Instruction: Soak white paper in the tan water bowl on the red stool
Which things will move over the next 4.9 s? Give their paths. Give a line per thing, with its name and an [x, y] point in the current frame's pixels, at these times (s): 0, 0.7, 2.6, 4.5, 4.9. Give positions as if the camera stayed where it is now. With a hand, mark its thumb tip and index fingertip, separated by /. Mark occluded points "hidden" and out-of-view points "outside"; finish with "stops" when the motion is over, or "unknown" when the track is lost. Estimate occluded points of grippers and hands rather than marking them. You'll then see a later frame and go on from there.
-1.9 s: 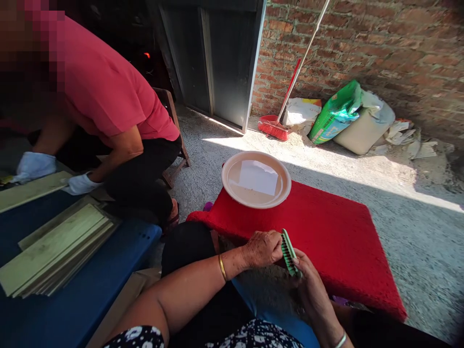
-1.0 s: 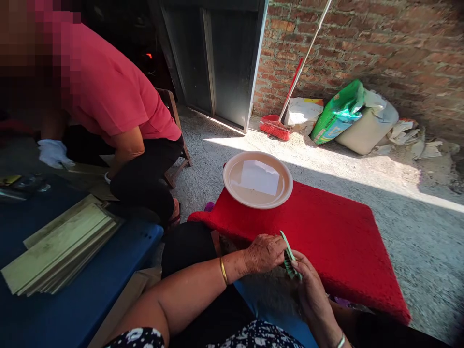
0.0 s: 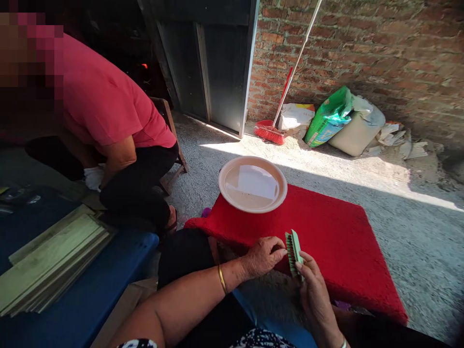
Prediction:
light green scrub brush: [294, 254] [291, 252] hidden [284, 213] [372, 222]
left hand: [286, 251]/[284, 253] [279, 245]/[280, 244] [244, 190]/[247, 187] [227, 185]/[220, 174] [228, 183]/[218, 174]

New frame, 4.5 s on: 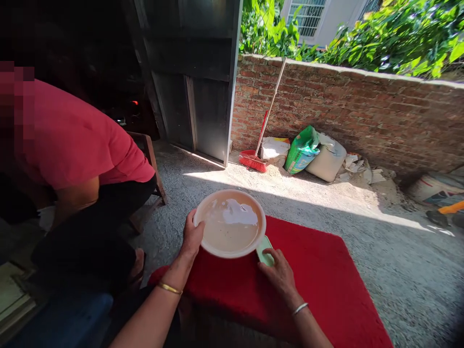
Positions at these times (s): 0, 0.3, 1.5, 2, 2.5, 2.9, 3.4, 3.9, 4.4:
light green scrub brush: [265, 251] [351, 254] [282, 223] [299, 240] [310, 224] [296, 225] [320, 247] [285, 235] [297, 250]
right hand: [266, 259]/[267, 252] [337, 249]/[344, 253] [282, 228]/[285, 226] [303, 245]/[306, 241] [306, 224]/[309, 229] [294, 228]/[296, 228] [308, 246]/[316, 248] [281, 241]/[284, 235] [293, 258]/[294, 250]

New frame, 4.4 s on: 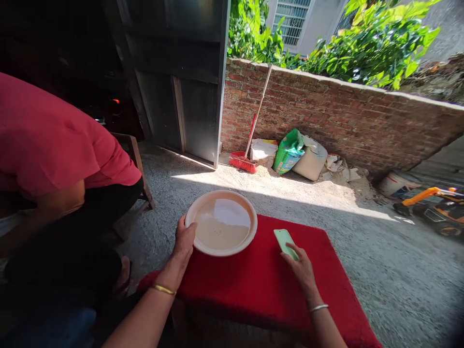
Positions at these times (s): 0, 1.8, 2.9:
light green scrub brush: [286, 245] [304, 305] [329, 336]
right hand: [283, 252]/[284, 245] [304, 317]/[304, 301] [315, 342]/[330, 341]

